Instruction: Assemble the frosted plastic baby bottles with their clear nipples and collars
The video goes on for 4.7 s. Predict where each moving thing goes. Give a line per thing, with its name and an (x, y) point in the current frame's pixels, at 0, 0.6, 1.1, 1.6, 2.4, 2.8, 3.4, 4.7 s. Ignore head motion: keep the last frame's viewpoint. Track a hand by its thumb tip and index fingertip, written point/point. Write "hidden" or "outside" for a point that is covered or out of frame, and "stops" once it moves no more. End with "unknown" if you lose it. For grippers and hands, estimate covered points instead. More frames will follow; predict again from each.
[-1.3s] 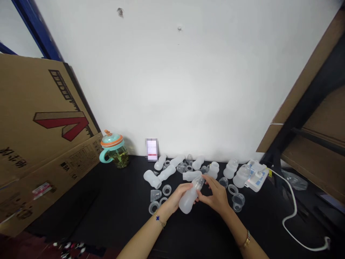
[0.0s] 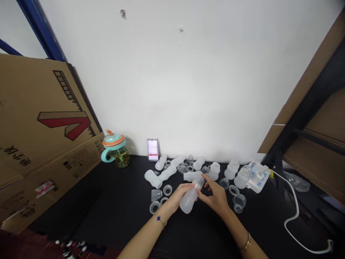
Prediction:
left hand: (194, 185)/(197, 191) (195, 185)/(196, 189) (196, 184)/(196, 187) (194, 186)/(197, 190) (193, 184)/(197, 189) (196, 185)/(195, 183) (193, 183)/(194, 187) (197, 187)/(194, 182)
right hand: (199, 188)/(202, 174) (199, 188)/(201, 172) (199, 187)/(198, 175) (199, 189)/(202, 183) (200, 188)/(201, 178) (198, 186)/(200, 173) (199, 188)/(200, 177) (200, 186)/(204, 175)

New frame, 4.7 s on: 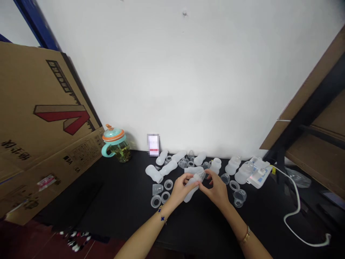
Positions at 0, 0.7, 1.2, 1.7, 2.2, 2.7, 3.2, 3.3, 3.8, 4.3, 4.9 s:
left hand: (198, 182)/(195, 177) (198, 183)/(198, 177) (199, 186)/(197, 175) (199, 186)/(199, 177) (198, 184)/(196, 175) (197, 184)/(195, 175) (198, 185)/(196, 176) (198, 186)/(196, 176) (198, 187)/(196, 174) (197, 189)/(196, 175) (201, 191)/(198, 176)
right hand: (201, 181)/(205, 171) (203, 180)/(207, 174) (202, 180)/(205, 171) (202, 181)/(208, 180) (201, 180)/(204, 169) (200, 180)/(204, 170) (201, 180)/(206, 179) (201, 180)/(206, 180) (201, 179)/(204, 171) (201, 179)/(205, 171) (202, 180)/(208, 180)

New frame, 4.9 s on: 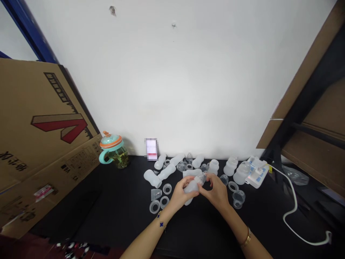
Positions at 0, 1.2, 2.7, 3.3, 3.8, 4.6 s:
frosted baby bottle with nipple and collar: (192, 188) (194, 187) (195, 200) (196, 194) stops
left hand: (199, 193)/(196, 179) (194, 192)/(196, 179) (201, 200)/(200, 192) (200, 202)/(199, 186) stops
right hand: (200, 182)/(206, 182) (199, 182)/(203, 172) (205, 181)/(203, 188) (203, 178)/(206, 188) (202, 179)/(208, 187) (201, 178)/(205, 186)

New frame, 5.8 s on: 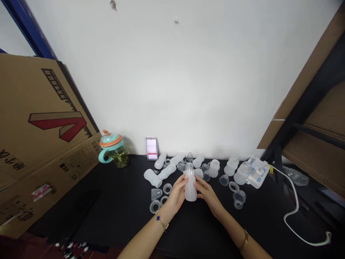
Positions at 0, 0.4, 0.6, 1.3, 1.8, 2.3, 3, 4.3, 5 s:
frosted baby bottle with nipple and collar: (190, 184) (191, 183) (189, 183) (196, 183) (198, 186) (200, 181) (241, 166) (257, 168) (232, 171)
left hand: (188, 177)/(189, 175) (187, 177)/(188, 175) (188, 177)/(187, 173) (190, 180)/(193, 177) (194, 184)/(193, 177) (190, 179)/(193, 177) (190, 180)/(194, 182) (183, 179)/(188, 169) (189, 182)/(190, 175)
right hand: (195, 182)/(192, 175) (195, 182)/(192, 176) (194, 183)/(193, 179) (200, 182)/(193, 177) (196, 184)/(191, 180) (197, 186)/(197, 174) (230, 168)/(239, 163) (243, 164)/(256, 164) (227, 166)/(228, 165)

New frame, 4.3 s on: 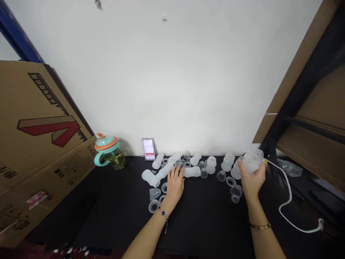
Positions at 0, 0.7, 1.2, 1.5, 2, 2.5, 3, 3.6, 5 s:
frosted baby bottle with nipple and collar: (252, 162) (228, 167) (223, 174) (223, 180) (232, 178) (233, 187) (232, 191) (238, 171) (230, 172)
clear dome cap: (222, 176) (222, 176) (222, 176) (217, 188) (217, 188) (217, 188) (215, 191) stops
clear dome cap: (237, 191) (237, 191) hidden hidden hidden hidden (228, 198) (232, 199) (232, 199)
clear nipple: (236, 199) (236, 199) (236, 199) (236, 199) (236, 199) (236, 199) (222, 204) (225, 206) (225, 206)
left hand: (181, 178)/(186, 167) (187, 180)/(188, 173) (189, 179)/(187, 172) (188, 179)/(187, 172) (187, 181)/(186, 175) (186, 181)/(186, 176) stops
right hand: (239, 159)/(251, 159) (224, 162)/(224, 161) (217, 169)/(217, 169) (216, 172)/(214, 173) (223, 171)/(226, 171) (222, 178)/(222, 178) (220, 182)/(219, 184) (233, 164)/(232, 161) (226, 168)/(230, 161)

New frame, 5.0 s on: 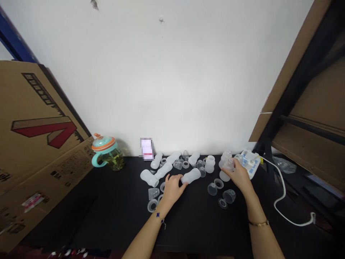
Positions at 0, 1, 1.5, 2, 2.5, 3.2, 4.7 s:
frosted open bottle body: (191, 176) (191, 176) (187, 174) (187, 174) (185, 171) stops
clear dome cap: (212, 189) (212, 189) (212, 190) (212, 189) (203, 184) (197, 181) (197, 181)
left hand: (186, 182)/(185, 177) (185, 181)/(185, 177) (182, 176)/(181, 170) (179, 179)/(180, 173) (181, 177)/(182, 169) (192, 192)/(190, 196) (190, 191)/(187, 196)
right hand: (223, 167)/(228, 159) (232, 161)/(236, 156) (210, 185)/(212, 180) (209, 186)/(211, 182) (201, 183)/(199, 179) (194, 183)/(198, 189) (218, 183)/(216, 185)

